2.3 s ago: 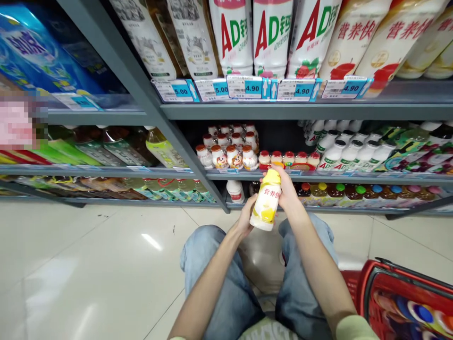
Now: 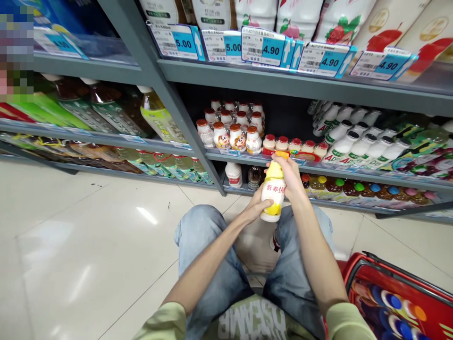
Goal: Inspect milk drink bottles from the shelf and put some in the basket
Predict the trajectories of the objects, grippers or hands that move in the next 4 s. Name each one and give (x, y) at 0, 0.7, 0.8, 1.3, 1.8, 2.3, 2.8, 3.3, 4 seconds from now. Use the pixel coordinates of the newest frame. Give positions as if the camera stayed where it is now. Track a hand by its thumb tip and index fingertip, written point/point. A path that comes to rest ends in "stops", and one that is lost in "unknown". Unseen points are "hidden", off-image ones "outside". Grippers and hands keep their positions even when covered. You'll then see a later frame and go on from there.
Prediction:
yellow milk drink bottle with orange cap: (273, 190) (272, 186) (271, 188) (275, 193) (278, 192) (278, 192) (273, 196) (279, 185) outside
left hand: (275, 201)/(276, 185) (278, 197)/(271, 186) (277, 196)/(270, 187) (281, 207)/(278, 193) (281, 208)/(277, 189) (283, 208)/(277, 189) (281, 201)/(280, 198) (277, 203)/(276, 188) (273, 212)/(282, 201)
right hand: (271, 154)/(274, 158) (272, 153)/(275, 158) (272, 153)/(274, 158) (274, 154)/(277, 154) (275, 154)/(281, 155) (273, 156)/(278, 155) (275, 153)/(274, 154) (266, 197)/(279, 181) outside

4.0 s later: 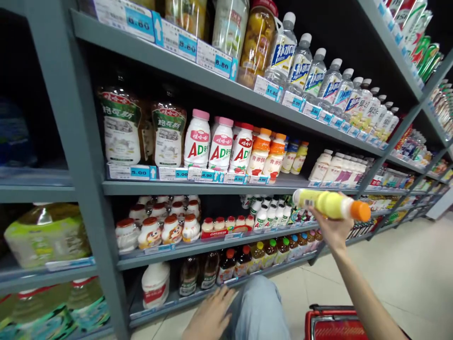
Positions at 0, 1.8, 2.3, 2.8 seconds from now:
yellow milk drink bottle with orange cap: (330, 204) (308, 162) stops
right hand: (310, 205)/(334, 191) (300, 173)/(311, 170) (299, 171)/(309, 170) (301, 168)/(308, 169)

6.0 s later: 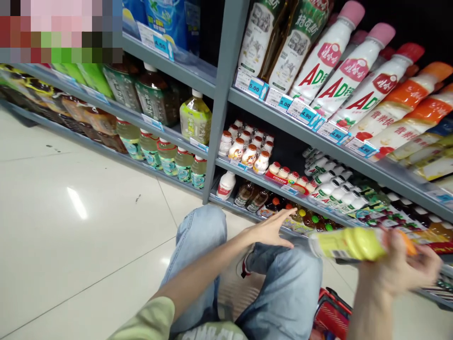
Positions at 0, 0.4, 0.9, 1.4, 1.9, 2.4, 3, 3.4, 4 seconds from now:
yellow milk drink bottle with orange cap: (357, 244) (272, 189) (271, 189) (266, 194) (263, 196) stops
left hand: (294, 250)/(299, 210) (266, 206)/(266, 200) (256, 198)/(272, 207) (262, 193)/(273, 205) (257, 196)/(263, 203) (258, 196)/(264, 205) stops
right hand: (394, 230)/(416, 245) (291, 165)/(284, 167) (288, 166)/(275, 166) (279, 173)/(267, 176) (276, 175)/(265, 176) (275, 176)/(266, 177) (275, 176)/(266, 175) (276, 177)/(267, 176) (279, 176)/(267, 178)

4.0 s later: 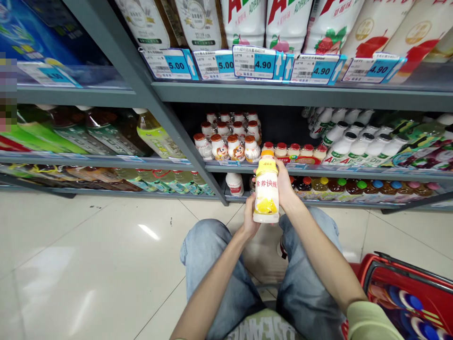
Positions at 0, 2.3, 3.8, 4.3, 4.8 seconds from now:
yellow milk drink bottle with orange cap: (266, 189) (266, 192) (271, 193) (268, 193) (269, 198)
right hand: (274, 158)/(260, 167) (265, 160)/(270, 166) unknown

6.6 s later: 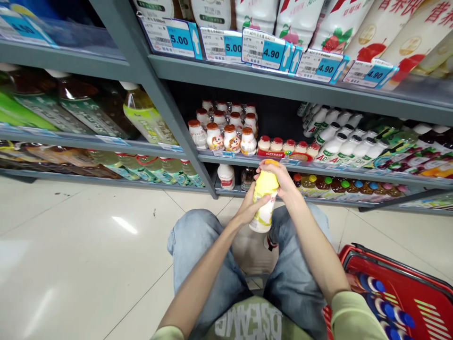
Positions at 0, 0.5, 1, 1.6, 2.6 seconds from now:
yellow milk drink bottle with orange cap: (265, 197) (265, 200) (261, 208) (270, 179) (263, 179)
left hand: (271, 195)/(267, 185) (263, 186)/(266, 189) unknown
right hand: (260, 167)/(261, 165) (255, 169)/(260, 166) (250, 174)/(250, 170) (279, 150)/(285, 153) (278, 148)/(271, 152)

